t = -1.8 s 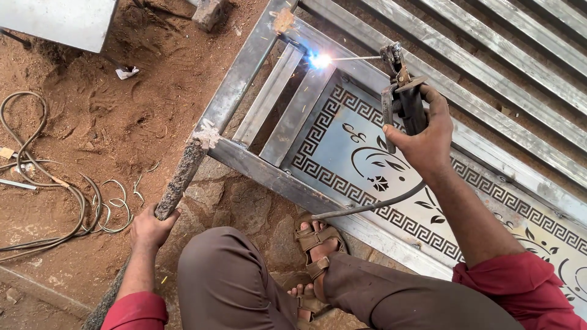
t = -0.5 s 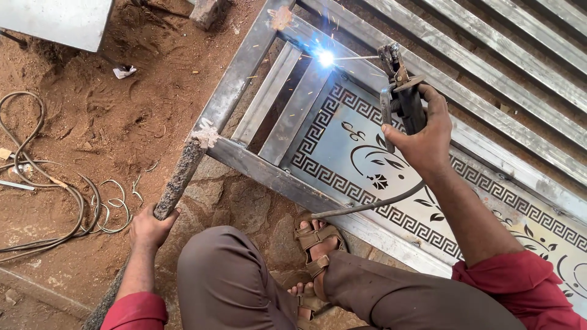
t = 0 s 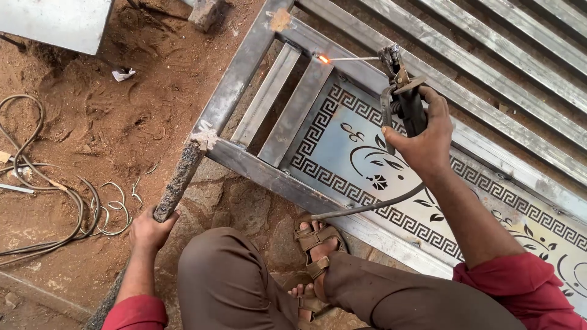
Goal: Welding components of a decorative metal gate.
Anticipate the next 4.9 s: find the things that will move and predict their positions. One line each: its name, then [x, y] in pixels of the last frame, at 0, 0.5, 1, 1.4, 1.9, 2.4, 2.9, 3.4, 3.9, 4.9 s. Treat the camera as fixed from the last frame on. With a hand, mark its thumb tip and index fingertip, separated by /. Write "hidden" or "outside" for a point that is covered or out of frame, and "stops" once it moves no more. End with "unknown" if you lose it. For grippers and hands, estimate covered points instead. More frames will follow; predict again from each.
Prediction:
black welding electrode holder with rod: [405, 93] [403, 92] [410, 90] [405, 90] [400, 84] [392, 82] [412, 87] [410, 85] [408, 86] [408, 93]
right hand: [385, 129]/[417, 90] [383, 128]/[416, 88] [387, 125]/[420, 84] [385, 126]/[417, 86] [381, 121]/[413, 81] [378, 113]/[412, 74] [393, 117]/[430, 76] [391, 122]/[423, 80] [390, 123]/[422, 81] [388, 128]/[421, 87]

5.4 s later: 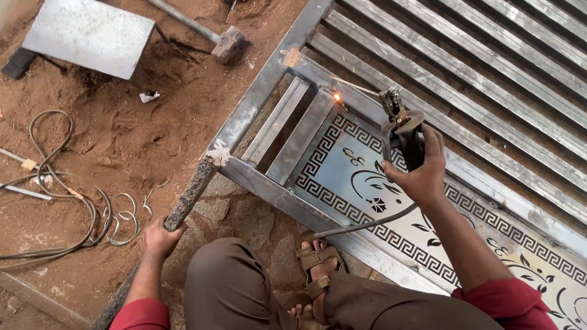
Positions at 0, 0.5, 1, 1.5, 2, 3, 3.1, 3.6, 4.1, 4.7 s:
black welding electrode holder with rod: [405, 130] [332, 221] [325, 216] [329, 213] [331, 203] [331, 203] [333, 206] [336, 212] [335, 220] [328, 214]
left hand: [187, 224]/[169, 220] [188, 233]/[172, 227] [192, 233]/[176, 230] [193, 234]/[176, 230] [195, 234]/[179, 232] stops
right hand: [384, 164]/[414, 125] [348, 254]/[337, 217] [341, 246]/[329, 213] [343, 246]/[333, 209] [341, 238]/[337, 199] [344, 240]/[336, 201] [341, 242]/[339, 204] [348, 244]/[341, 208] [352, 244]/[335, 217] [345, 238]/[330, 212]

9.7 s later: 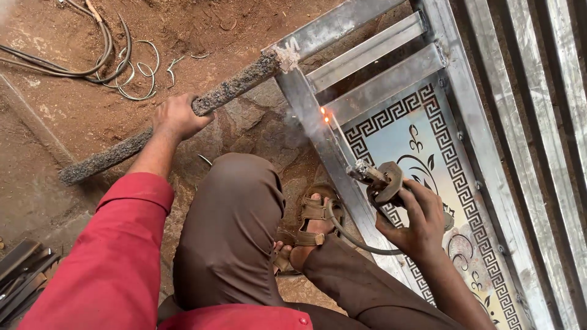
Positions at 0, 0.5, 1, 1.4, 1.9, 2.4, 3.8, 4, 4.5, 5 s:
black welding electrode holder with rod: [387, 185] [382, 188] [385, 189] [378, 181] [373, 182] [377, 177] [374, 176] [374, 177] [377, 177] [387, 179]
left hand: [213, 119]/[194, 107] [213, 120]/[195, 106] [213, 120]/[196, 108] [214, 122]/[196, 111] [213, 122]/[195, 113] [213, 124]/[195, 114] [211, 124]/[193, 113] [212, 124]/[194, 113] [212, 122]/[193, 112] [213, 109]/[192, 95]
right hand: [380, 212]/[399, 189] [378, 218]/[392, 191] [381, 210]/[398, 188] [379, 205]/[391, 179] [376, 206]/[384, 179] [374, 203]/[389, 173] [371, 204]/[386, 175] [371, 206]/[386, 175] [372, 205]/[388, 176] [377, 202]/[401, 181]

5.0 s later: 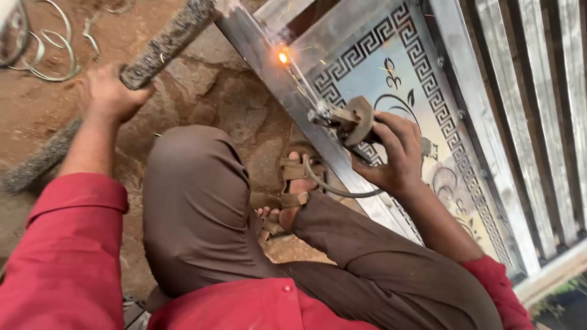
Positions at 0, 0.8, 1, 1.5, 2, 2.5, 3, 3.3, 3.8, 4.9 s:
black welding electrode holder with rod: [358, 124] [352, 122] [351, 123] [353, 128] [352, 125] [364, 115] [352, 114] [353, 114] [357, 121] [346, 125]
left hand: [158, 85]/[130, 75] [157, 87]/[133, 77] [157, 88]/[133, 77] [156, 90]/[133, 79] [156, 89]/[132, 78] [155, 93]/[129, 80] [157, 95]/[130, 84] [158, 95]/[130, 86] [155, 96]/[130, 83] [153, 96]/[125, 86]
right hand: [353, 151]/[371, 122] [352, 151]/[363, 121] [354, 153]/[363, 122] [355, 154]/[366, 127] [352, 154]/[363, 124] [351, 148]/[376, 104] [349, 147]/[366, 106] [350, 146]/[364, 108] [350, 146]/[368, 104] [345, 149]/[354, 109]

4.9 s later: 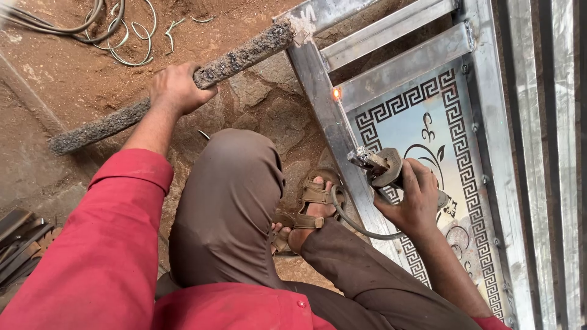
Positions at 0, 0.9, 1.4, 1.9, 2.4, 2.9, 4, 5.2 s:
black welding electrode holder with rod: [387, 170] [391, 168] [396, 164] [401, 159] [406, 155] stops
left hand: [217, 91]/[195, 74] [217, 94]/[196, 83] [216, 88]/[200, 70] [235, 71]/[217, 49] [241, 83]/[224, 68] stops

